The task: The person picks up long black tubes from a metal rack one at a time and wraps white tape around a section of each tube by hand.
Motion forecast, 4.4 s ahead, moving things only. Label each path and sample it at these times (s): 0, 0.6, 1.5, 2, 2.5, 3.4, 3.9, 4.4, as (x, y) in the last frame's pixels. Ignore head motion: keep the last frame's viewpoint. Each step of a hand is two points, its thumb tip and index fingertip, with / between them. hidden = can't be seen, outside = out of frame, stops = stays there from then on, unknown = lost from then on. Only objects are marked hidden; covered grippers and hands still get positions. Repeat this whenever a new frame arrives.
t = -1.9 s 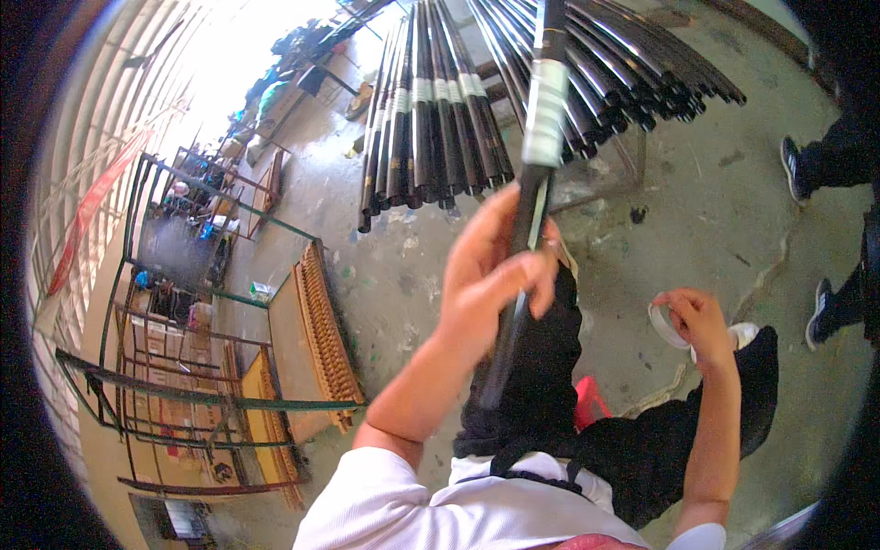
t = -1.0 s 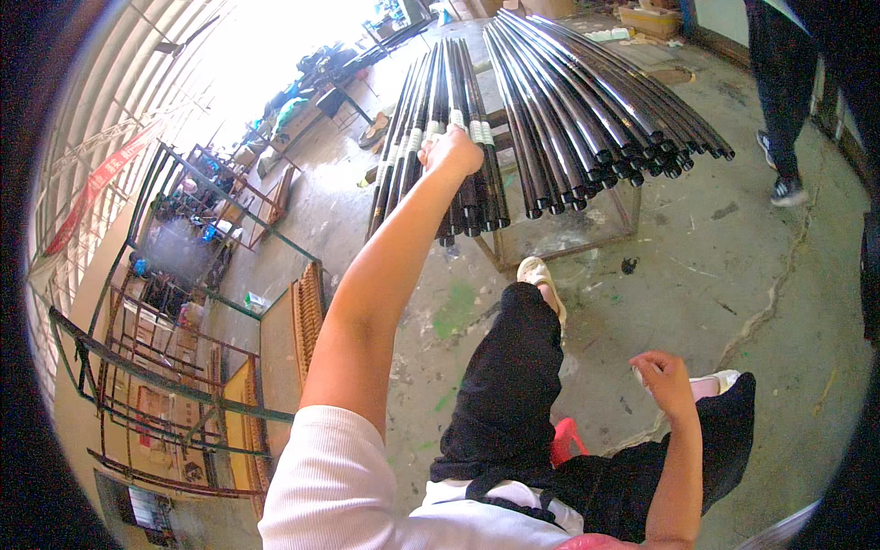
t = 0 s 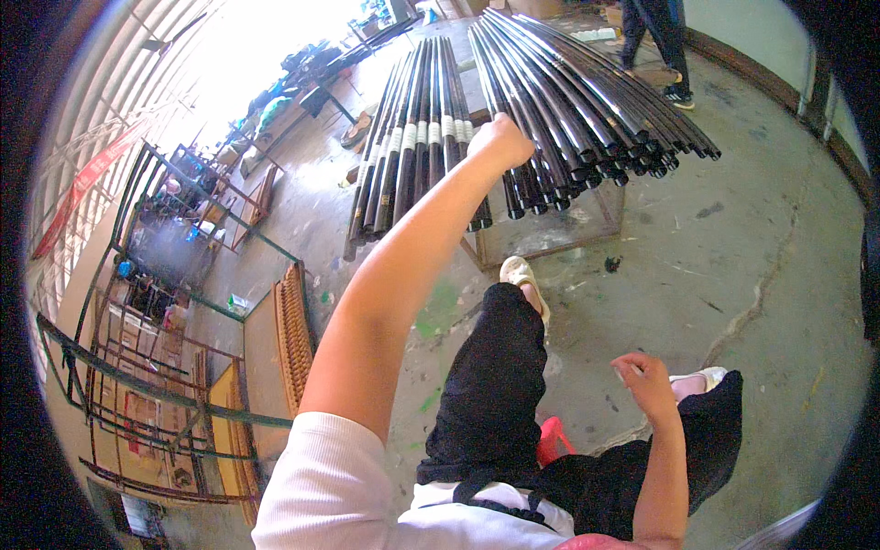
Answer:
long black tube with gold bands: (492, 110) (500, 115) (470, 172) (590, 317) (597, 344) (614, 388) (618, 395) (623, 399)
roll of white tape: (628, 374) (632, 374) (620, 378) (626, 399) (613, 419) (636, 430) (643, 435) (644, 437)
left hand: (526, 144)/(501, 128) (524, 145)/(505, 146) (490, 190)/(487, 174) (587, 406)/(586, 351) (588, 421)/(598, 396) (577, 442)/(597, 414) (576, 443)/(600, 405) (580, 447)/(603, 407)
right hand: (619, 366)/(619, 366) (621, 365)/(621, 365) (612, 372)/(609, 368) (634, 430)/(642, 368) (604, 435)/(603, 425) (613, 407)/(615, 422) (620, 413)/(621, 431) (624, 416)/(623, 433)

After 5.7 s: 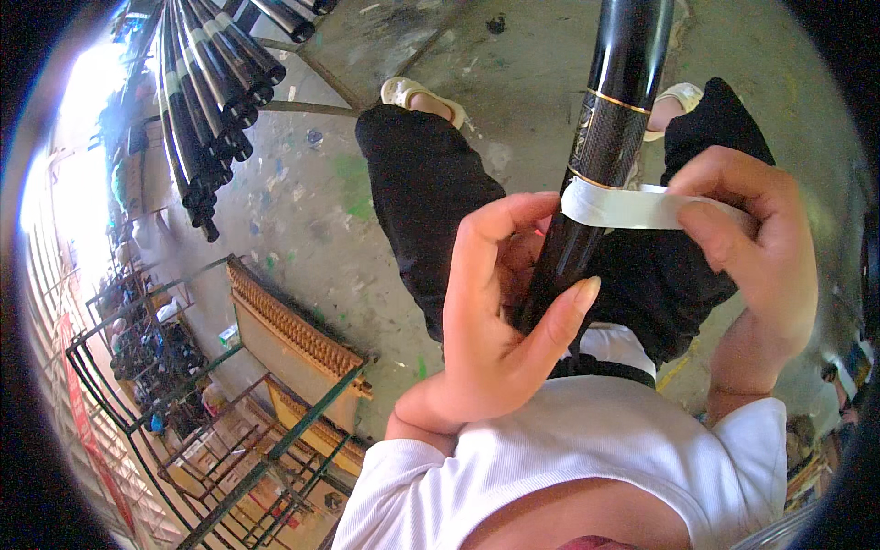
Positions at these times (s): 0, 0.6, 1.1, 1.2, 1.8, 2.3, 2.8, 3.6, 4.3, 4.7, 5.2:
long black tube with gold bands: (598, 179) (560, 168) (543, 169) (546, 170) (553, 175) (574, 174) (594, 168) (618, 159) (609, 142) (615, 122) (633, 127)
roll of white tape: (722, 220) (742, 236) (718, 217) (720, 218) (699, 210) (654, 195) (599, 197) (592, 199) (594, 204) (594, 202) (587, 218)
left hand: (597, 291)/(544, 203) (574, 270)/(546, 220) (546, 269)/(531, 194) (550, 277)/(537, 206) (558, 284)/(532, 193) (559, 280)/(536, 222) (591, 298)/(536, 203) (572, 292)/(553, 219) (589, 301)/(550, 229) (597, 292)/(551, 227) (587, 294)/(550, 222)
right hand: (682, 216)/(686, 209) (704, 221)/(732, 244) (667, 206)/(706, 225) (667, 206)/(703, 227) (639, 209)/(676, 225) (600, 195)/(607, 200) (607, 203)/(579, 178) (609, 227)/(592, 189) (603, 237)/(591, 187) (607, 236)/(599, 193) (611, 249)/(596, 208)

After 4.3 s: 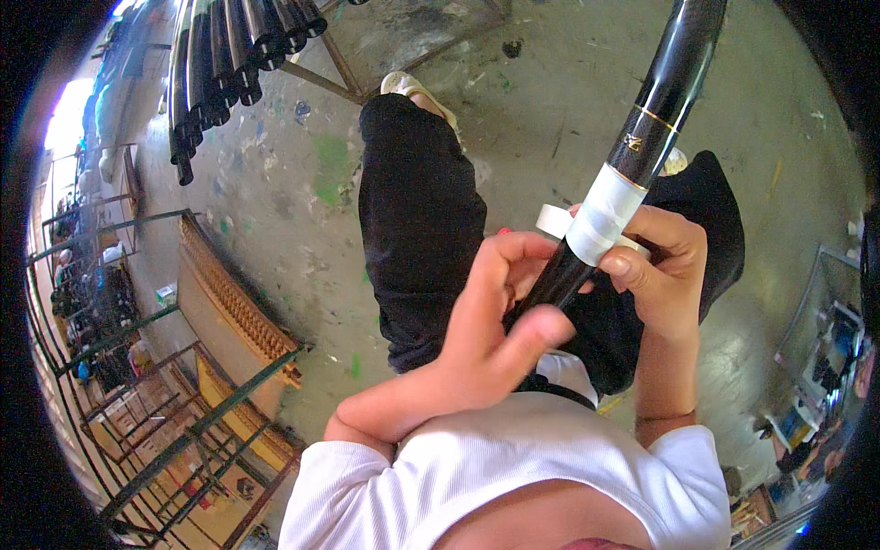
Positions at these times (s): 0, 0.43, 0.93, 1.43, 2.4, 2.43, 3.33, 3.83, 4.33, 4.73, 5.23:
long black tube with gold bands: (623, 181) (630, 166) (645, 174) (638, 166) (615, 168) (612, 168) (603, 174) (626, 166) outside hidden outside
roll of white tape: (591, 231) (590, 230) (583, 243) (581, 244) (585, 244) (586, 243) (626, 236) (556, 207) (598, 145) (606, 165) (606, 162)
left hand: (579, 314)/(551, 244) (581, 309)/(548, 243) (577, 308)/(546, 239) (585, 313)/(534, 250) (571, 304)/(561, 268) (574, 306)/(558, 269) (568, 311)/(562, 265) (581, 303)/(592, 276) (486, 182)/(511, 114) (228, 6)/outside outside/(212, 4)
right hand: (595, 262)/(591, 216) (597, 261)/(595, 223) (600, 273)/(592, 235) (592, 274)/(589, 235) (592, 274)/(585, 233) (589, 272)/(583, 231) (607, 221)/(605, 218) (594, 252)/(573, 232) (590, 125)/(583, 142) (594, 138)/(587, 148) (591, 139)/(585, 145)

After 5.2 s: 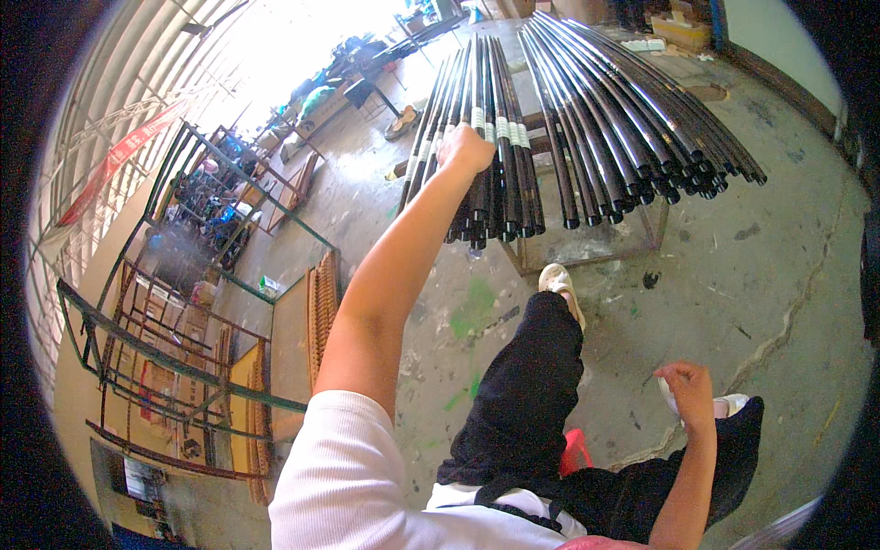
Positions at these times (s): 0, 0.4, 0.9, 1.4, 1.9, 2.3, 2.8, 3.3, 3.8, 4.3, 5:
long black tube with gold bands: (553, 131) (553, 131) (541, 126) (570, 224) (648, 342) (633, 354) (646, 399) (647, 409) (650, 412) (651, 413) (625, 415)
roll of white tape: (671, 393) (665, 391) (662, 389) (657, 375) (656, 428) (650, 430) (661, 444) (663, 449) (665, 452) (666, 454) (659, 451)
left hand: (487, 146)/(468, 138) (533, 137)/(522, 124) (566, 161)/(544, 148) (581, 268)/(582, 237) (630, 446)/(636, 399) (614, 429)/(618, 385) (603, 454)/(618, 412) (600, 452)/(625, 412) (601, 455)/(626, 414) (602, 456)/(626, 413) (592, 463)/(600, 404)
right hand: (667, 374)/(662, 378) (659, 376)/(660, 376) (658, 373)/(657, 374) (666, 382)/(665, 346) (655, 454)/(679, 390) (642, 441)/(637, 440) (640, 423)/(639, 445) (643, 428)/(638, 452) (644, 434)/(637, 457) (642, 436)/(638, 457) (635, 438)/(641, 445)

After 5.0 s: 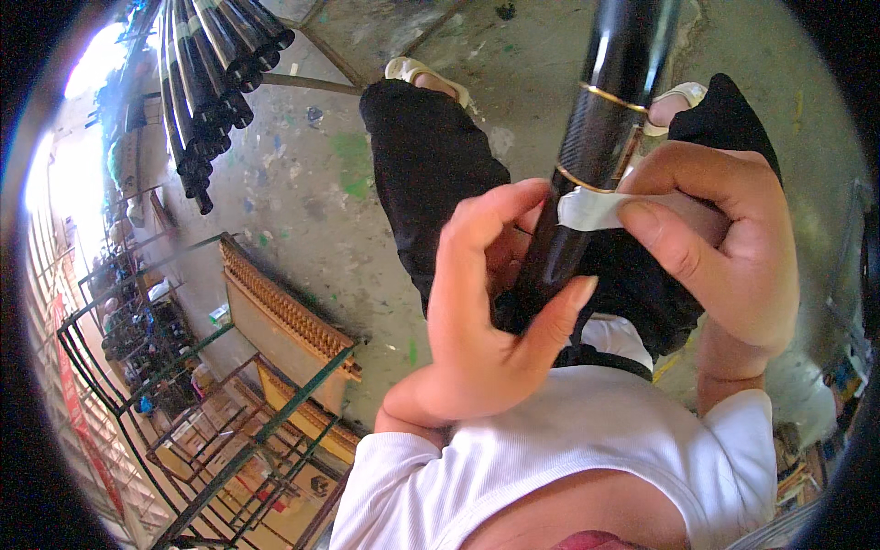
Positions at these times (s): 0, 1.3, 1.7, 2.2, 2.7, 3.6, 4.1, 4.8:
long black tube with gold bands: (588, 179) (537, 168) (539, 170) (539, 158) (583, 175) (608, 148) (601, 120) (585, 117)
roll of white tape: (692, 220) (726, 221) (713, 224) (658, 196) (588, 186) (563, 192) (557, 192) (553, 195)
left hand: (585, 281)/(527, 185) (534, 269)/(537, 204) (515, 270)/(533, 192) (545, 277)/(508, 186) (578, 303)/(532, 212) (551, 272)/(540, 212) (554, 274)/(527, 207) (559, 271)/(510, 202)
right hand: (637, 216)/(650, 217) (684, 212)/(713, 233) (655, 217)/(692, 233) (607, 197)/(645, 208) (586, 201)/(560, 175) (612, 203)/(584, 162) (601, 197)/(572, 154) (582, 223)/(561, 170)

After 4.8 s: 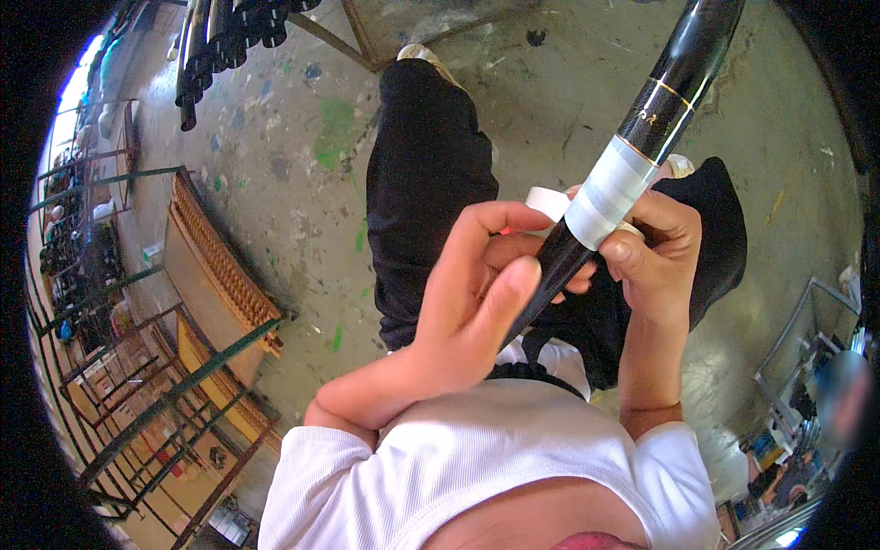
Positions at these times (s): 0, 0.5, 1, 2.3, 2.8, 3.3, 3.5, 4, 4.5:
long black tube with gold bands: (630, 158) (627, 151) (633, 156) (627, 152) (634, 148) (596, 124) (607, 115) (613, 46) hidden
roll of white tape: (575, 214) (581, 217) (579, 223) (582, 237) (603, 215) (611, 215) (619, 200) (597, 162) (602, 165)
left hand: (571, 283)/(532, 209) (574, 297)/(512, 204) (580, 323)/(516, 218) (575, 327)/(531, 243) (559, 320)/(564, 258) (564, 284)/(530, 209) (581, 291)/(547, 215) (499, 201)/(580, 196) outside
right hand: (595, 246)/(588, 195) (592, 250)/(591, 200) (588, 263)/(588, 208) (585, 273)/(579, 226) (584, 260)/(578, 222) (608, 190)/(597, 180) (617, 222)/(582, 166) (594, 128)/(574, 155) (592, 135)/(584, 145)

